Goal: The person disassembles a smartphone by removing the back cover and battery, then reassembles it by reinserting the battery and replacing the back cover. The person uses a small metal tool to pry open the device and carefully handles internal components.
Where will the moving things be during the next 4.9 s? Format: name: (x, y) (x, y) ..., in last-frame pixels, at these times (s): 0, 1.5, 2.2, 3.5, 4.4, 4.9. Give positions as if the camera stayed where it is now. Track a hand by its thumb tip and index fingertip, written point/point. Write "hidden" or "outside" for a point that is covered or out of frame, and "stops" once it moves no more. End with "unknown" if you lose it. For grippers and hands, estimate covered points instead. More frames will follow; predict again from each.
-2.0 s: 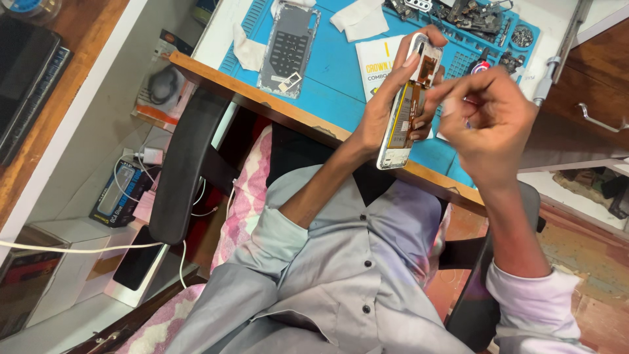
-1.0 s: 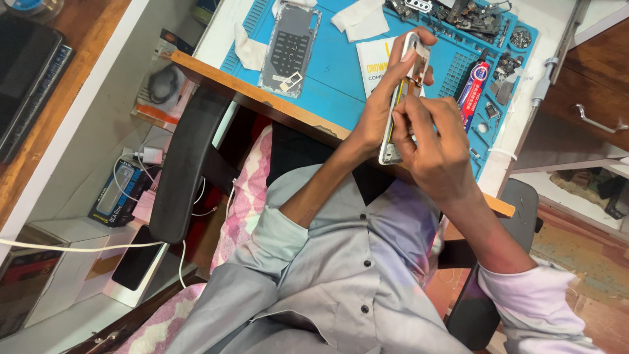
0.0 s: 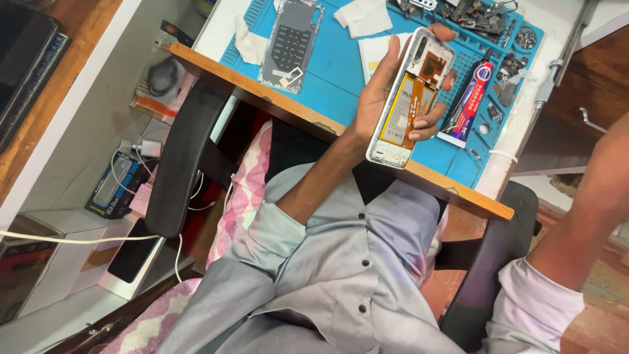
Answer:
left hand: (388, 38)/(447, 35) (406, 51)/(445, 49) (410, 50)/(445, 52) (408, 47)/(445, 52) (405, 50)/(439, 50) (406, 44)/(442, 52)
right hand: (598, 106)/(590, 119) (403, 110)/(438, 52) (412, 104)/(429, 64) (410, 106)/(430, 64) (406, 106)/(423, 71) (407, 114)/(423, 69)

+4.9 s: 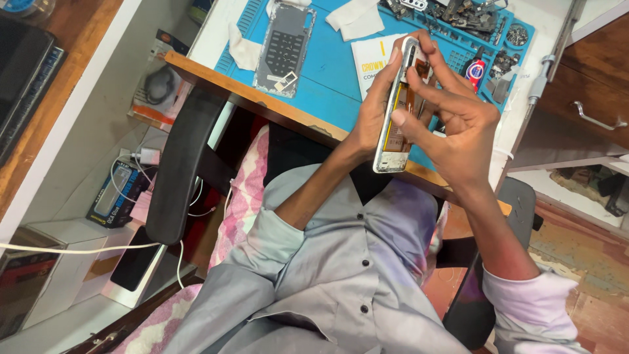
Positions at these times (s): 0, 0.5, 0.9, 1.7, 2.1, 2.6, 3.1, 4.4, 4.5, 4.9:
right hand: (397, 117)/(411, 72) (397, 112)/(410, 77) (407, 107)/(418, 77) (395, 103)/(406, 97) (406, 104)/(408, 98) (447, 91)/(440, 91) (557, 83)/(557, 90) (403, 102)/(410, 94) stops

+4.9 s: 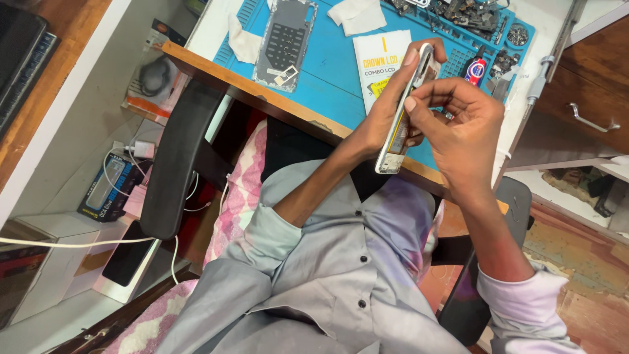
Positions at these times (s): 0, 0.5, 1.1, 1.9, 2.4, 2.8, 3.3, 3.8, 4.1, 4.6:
white smartphone with exposed internals: (404, 109) (403, 110) (403, 109) (402, 109) (401, 130) (403, 150) (399, 126) (408, 118) stops
left hand: (410, 52)/(441, 62) (403, 52)/(435, 62) (404, 48)/(436, 60) (404, 49)/(436, 59) (397, 72)/(427, 82) (401, 92)/(429, 101) (406, 55)/(429, 101) (410, 53)/(441, 85) (411, 51)/(432, 93) (414, 53)/(446, 74)
right hand: (409, 102)/(415, 95) (409, 92)/(416, 86) (409, 98)/(415, 83) (414, 94)/(415, 85) (404, 128)/(411, 112) (405, 146)/(414, 124) (414, 116)/(428, 81) (445, 80)/(439, 78) (466, 71)/(453, 76) (505, 51)/(488, 53)

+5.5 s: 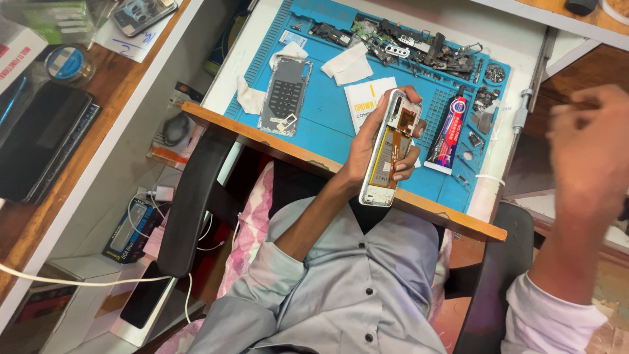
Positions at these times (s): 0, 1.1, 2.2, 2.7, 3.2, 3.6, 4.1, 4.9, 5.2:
left hand: (380, 96)/(417, 103) (383, 102)/(416, 133) (384, 101)/(414, 132) (385, 101)/(406, 140) (384, 102)/(411, 131) (385, 103)/(415, 136) (388, 101)/(416, 130) (381, 99)/(414, 97) (384, 98)/(418, 105)
right hand: (561, 117)/(570, 106) (389, 130)/(397, 94) (393, 123)/(399, 90) (393, 122)/(399, 92) (397, 118)/(400, 92) (391, 127)/(398, 92) (396, 118)/(400, 92) (401, 120)/(406, 103) (399, 122)/(405, 114)

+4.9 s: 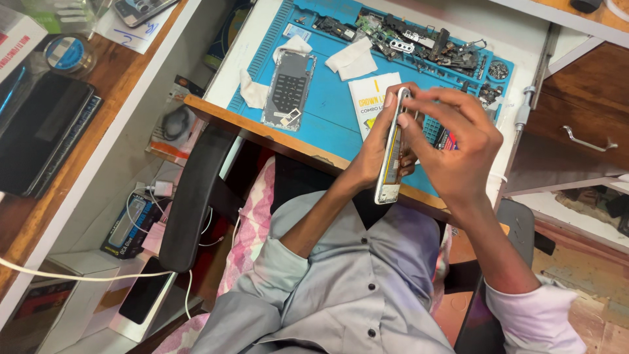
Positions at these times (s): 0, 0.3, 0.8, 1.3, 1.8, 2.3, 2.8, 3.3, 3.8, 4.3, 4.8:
white smartphone with exposed internals: (394, 147) (394, 147) (397, 151) (396, 151) (398, 154) (397, 156) (396, 157) (395, 157) (392, 158) stops
left hand: (386, 95)/(419, 93) (388, 94)/(422, 101) (399, 102)/(429, 124) (398, 100)/(427, 112) (400, 104)/(424, 136) (403, 107)/(420, 144) (401, 106)/(419, 149) (396, 107)/(420, 142) (398, 107)/(413, 147) (398, 108)/(424, 146) (399, 109)/(424, 149)
right hand: (406, 116)/(412, 99) (404, 119)/(411, 110) (422, 108)/(431, 107) (547, 100)/(552, 106) (408, 128)/(412, 94) (410, 125)/(412, 100) (411, 115)/(412, 98) stops

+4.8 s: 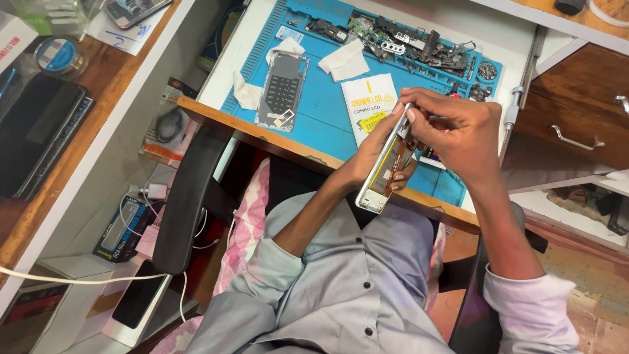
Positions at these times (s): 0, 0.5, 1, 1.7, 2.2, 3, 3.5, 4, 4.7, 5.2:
left hand: (394, 107)/(420, 147) (397, 104)/(425, 147) (399, 108)/(424, 147) (398, 104)/(425, 139) (401, 112)/(428, 141) (408, 116)/(422, 160) (406, 112)/(427, 150) (408, 111)/(429, 155) (403, 110)/(426, 147) (412, 113)/(424, 159)
right hand: (410, 112)/(407, 93) (418, 106)/(411, 95) (416, 108)/(411, 96) (417, 108)/(413, 97) (419, 103)/(415, 92) (424, 109)/(420, 100) (422, 110)/(419, 102) (426, 104)/(424, 98) (425, 103)/(432, 101) (432, 106)/(440, 103)

